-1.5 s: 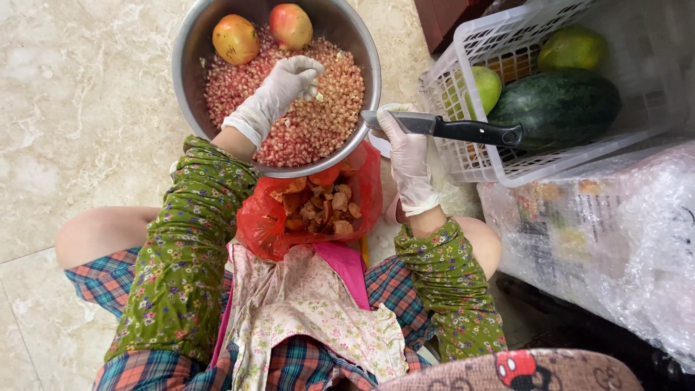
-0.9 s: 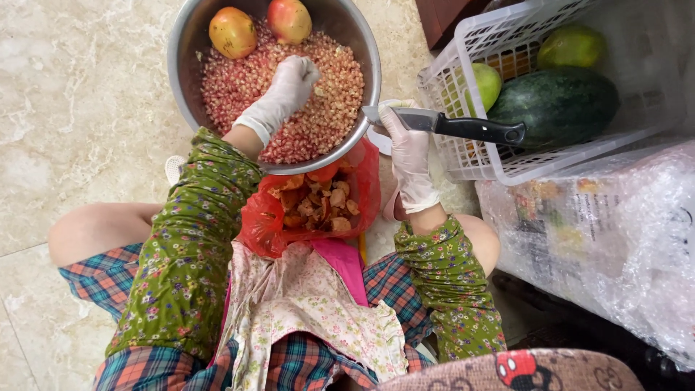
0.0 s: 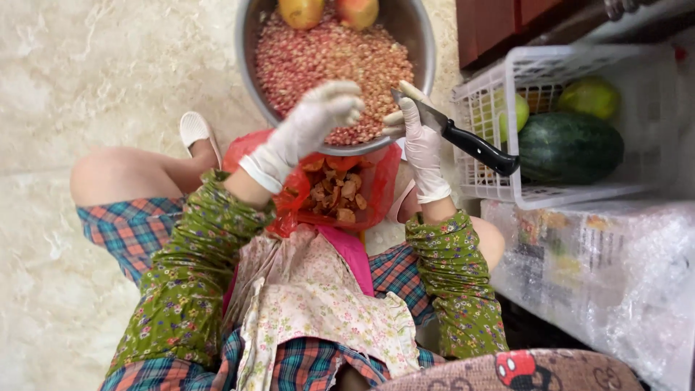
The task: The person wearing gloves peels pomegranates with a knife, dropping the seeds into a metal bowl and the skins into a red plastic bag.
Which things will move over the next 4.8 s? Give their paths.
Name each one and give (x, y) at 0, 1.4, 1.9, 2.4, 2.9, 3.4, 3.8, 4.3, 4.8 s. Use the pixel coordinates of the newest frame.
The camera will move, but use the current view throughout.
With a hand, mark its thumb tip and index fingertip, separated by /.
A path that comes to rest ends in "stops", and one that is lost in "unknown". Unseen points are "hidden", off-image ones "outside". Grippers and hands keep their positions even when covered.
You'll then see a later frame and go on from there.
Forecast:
black-handled knife: (453, 133) (454, 270) (431, 219) (400, 181) (356, 166) (361, 180) (358, 166) (367, 165) (368, 171)
red-yellow pomegranate: (356, 11) (356, 11) (356, 11) (292, 28) (270, 37) (304, 105) (305, 103) (298, 106) (307, 97)
left hand: (353, 102)/(360, 91) (292, 88)/(293, 85) (163, 12)/(163, 21) (303, 44)/(285, 17) (271, 29)/(277, 25) (303, 106)/(303, 82) (325, 136)/(303, 80) (291, 96)/(305, 83) (330, 127)/(299, 73)
right hand: (407, 100)/(404, 85) (470, 206)/(478, 178) (411, 197)/(458, 131) (391, 152)/(416, 104) (344, 128)/(350, 94) (338, 139)/(339, 111) (336, 122)/(330, 127) (336, 145)/(337, 108) (343, 133)/(338, 105)

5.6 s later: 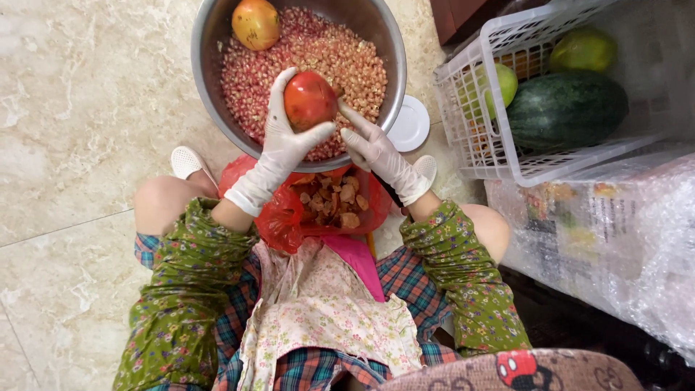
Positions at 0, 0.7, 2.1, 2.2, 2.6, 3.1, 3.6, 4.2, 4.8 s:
black-handled knife: (375, 171) (359, 148) (355, 148) (366, 141) (359, 161) (347, 155) stops
red-yellow pomegranate: (309, 101) (314, 119) (304, 101) (291, 93) (238, 79) stops
pomegranate peel cap: hidden hidden (345, 81) (360, 80) (321, 105) (320, 98) (320, 97) stops
left hand: (332, 128)/(293, 72) (294, 92)/(327, 106) (327, 116)/(301, 75) (313, 118)/(287, 68) (303, 87)/(307, 85) (316, 90)/(316, 95) (314, 91)/(319, 95) (310, 88)/(315, 93) (309, 87)/(313, 90)
right hand: (342, 133)/(339, 104) (338, 137)/(344, 103) (353, 93)/(347, 105) (367, 86)/(359, 101) (345, 113)/(338, 136) (340, 107)/(323, 92) (342, 107)/(321, 111) (343, 105)/(332, 119) (338, 110)/(324, 97)

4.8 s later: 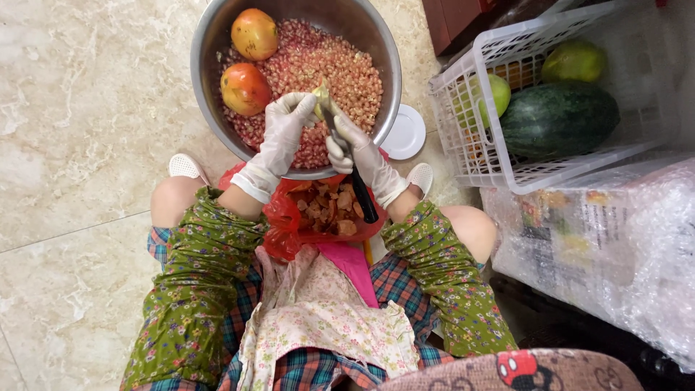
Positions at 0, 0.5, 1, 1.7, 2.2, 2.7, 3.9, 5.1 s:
black-handled knife: (349, 161) (352, 163) (353, 162) (354, 166) (355, 161) (353, 177) (364, 165) (355, 174)
red-yellow pomegranate: (245, 89) (245, 89) (245, 89) (245, 89) (245, 89) (245, 89) (245, 89) (308, 97)
left hand: (313, 96)/(317, 100) (309, 95)/(316, 98) (308, 95)/(314, 97) (310, 92)/(316, 94) (304, 92)/(315, 91) (305, 93)/(313, 88) (295, 91)/(309, 84) (292, 90)/(299, 73)
right hand: (341, 119)/(327, 106) (339, 121)/(326, 98) (344, 113)/(332, 95) (341, 114)/(336, 90) (344, 108)/(334, 104) (320, 136)/(323, 105) (355, 112)/(340, 103) (340, 134)/(327, 110)

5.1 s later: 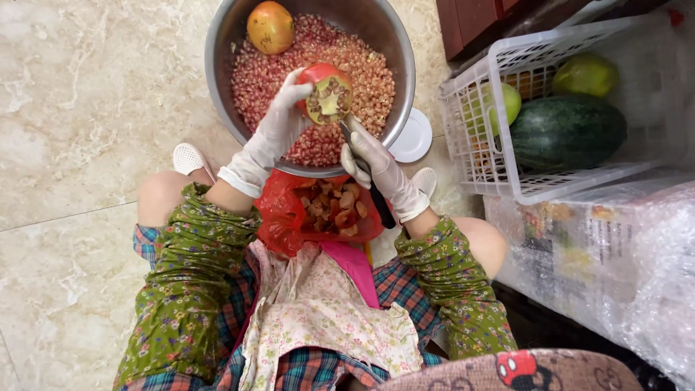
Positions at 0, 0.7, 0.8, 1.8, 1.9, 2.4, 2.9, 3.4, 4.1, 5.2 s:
black-handled knife: (366, 174) (376, 177) (376, 176) (374, 167) (377, 165) (382, 166) (369, 164) (379, 160) (370, 163) (374, 169)
red-yellow pomegranate: (325, 93) (327, 105) (329, 109) (329, 89) (331, 93) (326, 105) (329, 88) (329, 102) (330, 90) (329, 91)
left hand: (308, 85)/(315, 69) (322, 85)/(328, 77) (315, 80)/(331, 83) (334, 85)/(319, 56) (329, 84)/(324, 63) (305, 76)/(337, 96) (330, 85)/(310, 56) (305, 76)/(335, 94) (338, 94)/(309, 62) (324, 84)/(303, 75)
right hand: (355, 133)/(342, 108) (354, 141)/(348, 108) (356, 142)/(351, 109) (351, 129)/(353, 94) (350, 131)/(357, 92) (361, 130)/(368, 92) (358, 125)/(347, 100) (354, 138)/(357, 93) (358, 128)/(347, 100) (359, 132)/(349, 101)

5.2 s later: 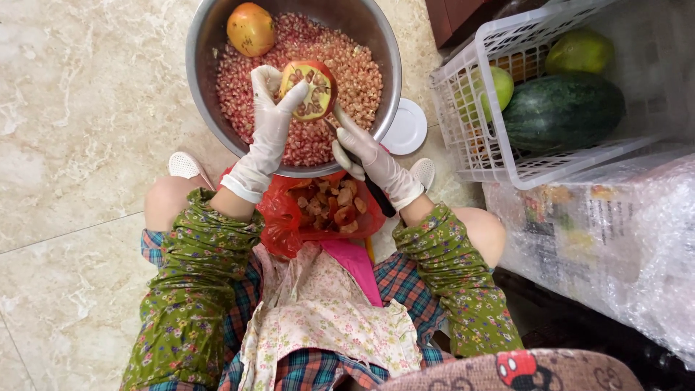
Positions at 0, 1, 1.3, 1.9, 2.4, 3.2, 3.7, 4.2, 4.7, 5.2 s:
black-handled knife: (359, 166) (370, 156) (358, 168) (363, 165) (367, 173) (341, 162) (343, 142) (346, 148) (349, 154) (346, 155)
red-yellow pomegranate: (307, 91) (297, 98) (301, 95) (303, 112) (291, 94) (314, 112) (302, 108) (311, 111) (318, 90) (320, 98)
left hand: (302, 84)/(282, 77) (275, 79)/(304, 84) (294, 85)/(278, 73) (289, 87)/(303, 87) (276, 71)/(283, 71) (320, 111)/(298, 80) (290, 71)/(300, 76) (278, 78)/(299, 83) (329, 108)/(295, 71) (326, 121)/(301, 74)
right hand: (339, 130)/(329, 99) (345, 133)/(336, 99) (334, 134)/(325, 103) (337, 140)/(332, 104) (335, 131)/(331, 99) (337, 84)/(312, 91) (321, 96)/(315, 104) (316, 114)/(316, 110) (341, 80)/(326, 100) (348, 81)/(327, 91)

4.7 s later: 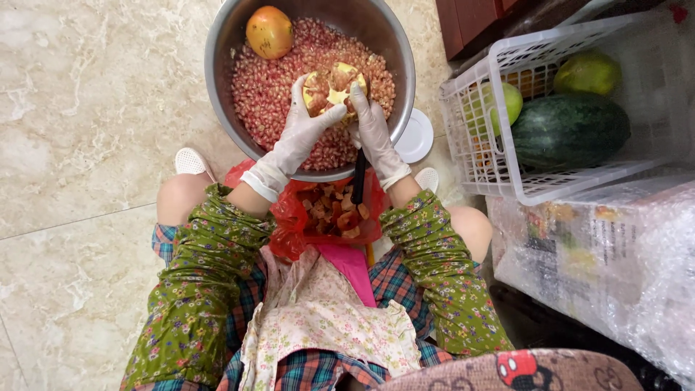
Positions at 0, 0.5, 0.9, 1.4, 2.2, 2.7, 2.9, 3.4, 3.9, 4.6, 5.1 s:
black-handled knife: (359, 157) (356, 158) (379, 160) (369, 154) (371, 145) (374, 147) (369, 150) (369, 151) (375, 152) (417, 160) (393, 102)
red-yellow pomegranate: (333, 93) (335, 101) (320, 92) (322, 98) (311, 85) (311, 85) (311, 85) (311, 85) (311, 85) (297, 89) (319, 60)
pale pomegranate pith core: hidden hidden (363, 98) (347, 99) (354, 110) (355, 109) (356, 109) (345, 110) (354, 106) hidden hidden
left hand: (343, 111)/(310, 74) (340, 124)/(317, 78) (332, 125)/(302, 65) (331, 132)/(307, 73) (347, 126)/(341, 113) (345, 122)/(344, 115) (343, 120)/(344, 113) (345, 119)/(343, 105) (328, 110)/(337, 97) (338, 71)/(316, 68) (319, 67)/(311, 55)
right hand: (357, 86)/(339, 104) (363, 87)/(341, 95) (342, 98)/(354, 98) (340, 96)/(338, 98) (359, 108)/(348, 107) (358, 116)/(355, 104) (356, 115)/(351, 106) (350, 117)/(355, 107) (358, 113)/(363, 102) (453, 120)/(405, 128) (377, 164)/(383, 101)

